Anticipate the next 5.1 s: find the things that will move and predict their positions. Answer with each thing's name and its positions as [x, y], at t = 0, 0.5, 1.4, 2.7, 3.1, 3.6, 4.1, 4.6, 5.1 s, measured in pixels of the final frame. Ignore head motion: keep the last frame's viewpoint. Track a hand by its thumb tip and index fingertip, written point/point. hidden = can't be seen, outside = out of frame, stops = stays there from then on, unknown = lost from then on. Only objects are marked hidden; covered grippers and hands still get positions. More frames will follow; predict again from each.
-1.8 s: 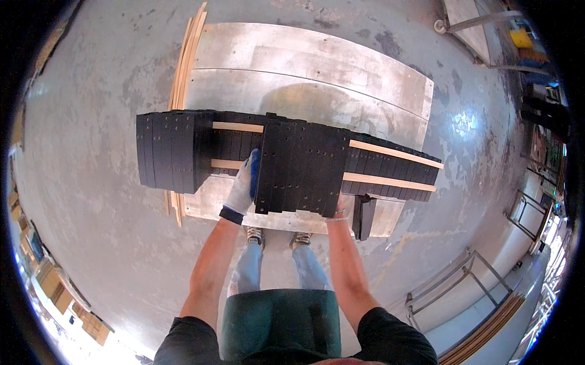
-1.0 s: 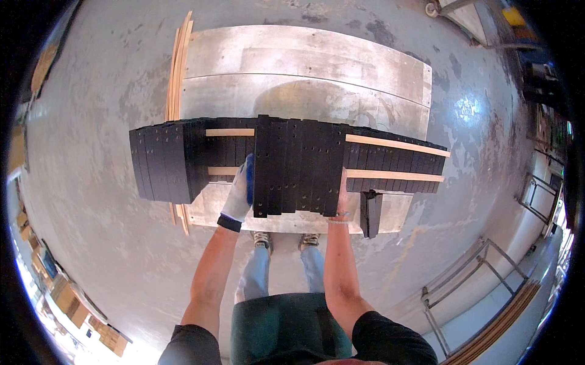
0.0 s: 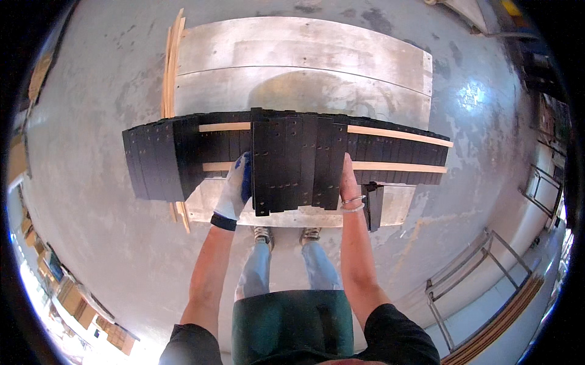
large bundle of black strips: [299, 162] [301, 161] [298, 161] [247, 145] [240, 145] [244, 144] [243, 146] [245, 149] [230, 140]
left hand: [250, 167]/[249, 154] [245, 157]/[246, 155] [238, 179]/[230, 157] [134, 166]/[136, 155] [135, 165]/[136, 157] [207, 191]/[227, 172] [203, 186]/[211, 164] [231, 181]/[242, 162] [225, 216]/[226, 203]
right hand: [328, 160]/[327, 155] [336, 154]/[328, 156] [361, 151]/[335, 144] [271, 141]/[283, 144] [273, 128]/[278, 133] [184, 104]/[207, 91] [189, 101]/[214, 93] [210, 105]/[224, 110] [299, 95]/[308, 94]

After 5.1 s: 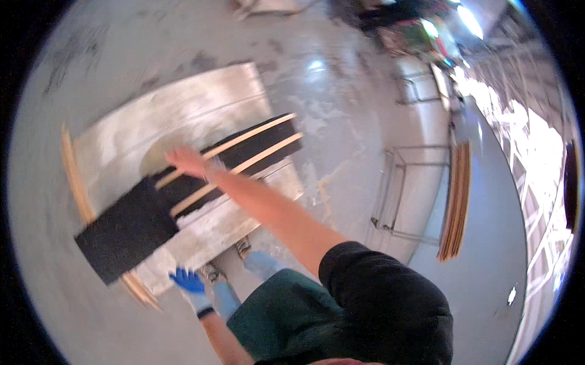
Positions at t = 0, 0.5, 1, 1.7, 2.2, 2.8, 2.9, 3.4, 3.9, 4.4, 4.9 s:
left hand: [174, 276]/[170, 269] [189, 266]/[189, 259] [324, 285]/[317, 282] [397, 272]/[396, 269] [430, 284]/[424, 284] [442, 244]/[439, 245] [442, 235]/[439, 235] [444, 211]/[440, 212] [442, 187]/[439, 190] [449, 155]/[445, 155] [443, 132]/[439, 134]
right hand: [167, 163]/[173, 159] [347, 310]/[346, 311] [319, 348]/[315, 349] [394, 305]/[391, 303] [394, 316]/[391, 315] [449, 247]/[447, 246] [443, 242]/[440, 241] [427, 236]/[426, 237] [441, 183]/[439, 183] [434, 167]/[432, 168] [438, 121]/[437, 122]

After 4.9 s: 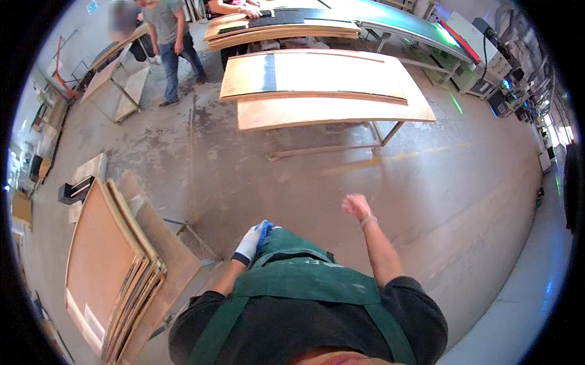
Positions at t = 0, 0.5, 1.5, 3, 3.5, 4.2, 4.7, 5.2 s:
empty wooden tray with grey paint stripe: [313, 75] [305, 72] [316, 104] [108, 224] [114, 264] [95, 249] stops
left hand: [267, 222]/[273, 228] [276, 156]/[282, 163] [289, 134]/[296, 134] [102, 314]/[108, 310] [127, 324]/[130, 325] [115, 332]/[115, 334] [138, 157]/[133, 153] [272, 117]/[270, 119]
right hand: [347, 196]/[346, 199] [336, 107]/[342, 96] [419, 144]/[425, 154] [179, 117]/[183, 121] [132, 205]/[142, 195] [190, 188]/[194, 188] [287, 144]/[289, 147] [310, 122]/[310, 128]

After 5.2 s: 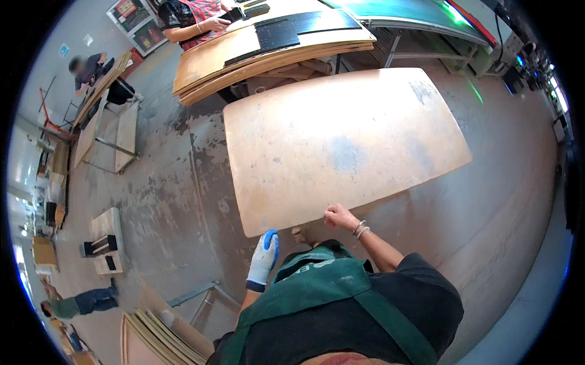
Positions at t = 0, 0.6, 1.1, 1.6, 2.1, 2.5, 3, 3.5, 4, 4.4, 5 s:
wooden tray filled with black strips: hidden hidden hidden hidden [287, 52] [280, 59] [284, 60] [281, 61] [276, 65] [283, 64] [269, 58]
left hand: [275, 235]/[273, 230] [288, 182]/[288, 179] [287, 175]/[286, 177] [283, 176]/[285, 179] [283, 174]/[283, 178] [282, 175]/[281, 179] [267, 160]/[274, 164] [213, 86]/[225, 85] [211, 79]/[219, 85] [219, 88]/[230, 92] [223, 106]/[226, 104]
right hand: [325, 213]/[325, 219] [338, 171]/[336, 176] [336, 67]/[333, 72] [323, 47]/[321, 50] [315, 40]/[315, 41] [283, 60]/[282, 57] [284, 58]/[282, 55] [290, 58]/[288, 55] [290, 59]/[290, 58] [294, 62]/[290, 59] [341, 46]/[343, 53]

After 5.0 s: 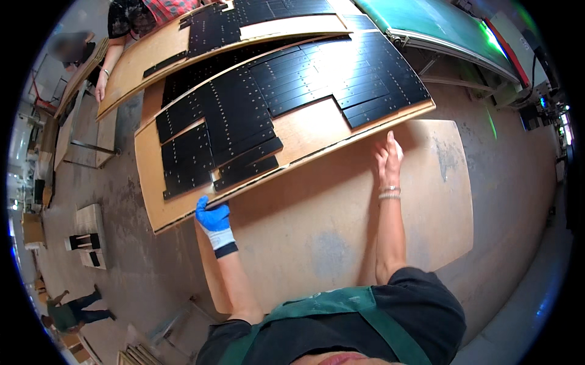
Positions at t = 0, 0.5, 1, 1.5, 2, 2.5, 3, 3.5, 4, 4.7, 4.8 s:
wooden tray filled with black strips: [274, 114] [278, 115] [301, 148] [291, 162] [288, 155] [303, 159] [293, 157] [283, 147] stops
small bunch of black strips: [186, 164] [183, 177] [199, 175] [210, 183] [204, 179] [203, 177] [208, 172] [212, 169] stops
small bunch of black strips: [181, 119] [173, 135] [203, 133] [210, 140] [202, 132] [201, 133] [206, 128] [207, 137] stops
bunch of black perforated strips: [243, 146] [243, 152] [260, 169] [274, 184] [262, 177] [262, 175] [266, 173] [270, 172] [268, 172] [262, 174] [262, 174]
left hand: [202, 200]/[205, 195] [207, 219]/[207, 220] [207, 225]/[208, 224] [221, 229]/[233, 226] [187, 227]/[204, 223] [160, 236]/[167, 244] [160, 226]/[165, 235] [169, 234]/[172, 228] [181, 223]/[178, 215] [194, 193]/[191, 188] [191, 197]/[189, 192]
right hand: [392, 133]/[389, 134] [386, 102]/[382, 100] [406, 157]/[406, 154] [417, 173]/[414, 180] [425, 171]/[432, 185] [362, 203]/[362, 200] [369, 197]/[368, 193] [242, 214]/[230, 185] [268, 201]/[261, 173] [224, 194]/[219, 170] [225, 191]/[219, 168]

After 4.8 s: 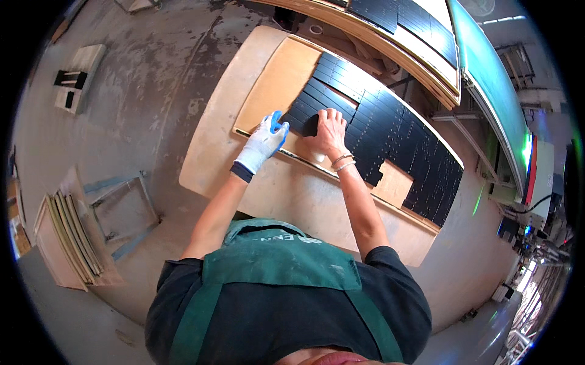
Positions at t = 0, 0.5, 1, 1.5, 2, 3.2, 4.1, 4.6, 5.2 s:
small bunch of black strips: [317, 110] [311, 122] [269, 168] hidden hidden [240, 183] [238, 182] [240, 183] [243, 184]
small bunch of black strips: [337, 82] [337, 82] [337, 82] [325, 96] [283, 129] [244, 181] stops
bunch of black perforated strips: [367, 155] [367, 155] [367, 155] [367, 155] [367, 155] [361, 158] [359, 160] [371, 142] [362, 144]
left hand: [285, 124]/[277, 113] [251, 146]/[252, 138] [234, 194]/[236, 185] [236, 191]/[238, 182] [248, 182]/[249, 173] [230, 180]/[225, 167] stops
right hand: [310, 136]/[321, 116] [300, 137]/[316, 117] [265, 183]/[282, 159] [323, 111]/[334, 87] [284, 149]/[298, 123] [357, 178]/[372, 167] [350, 176]/[361, 157] [366, 155]/[376, 132] [362, 153]/[373, 131]

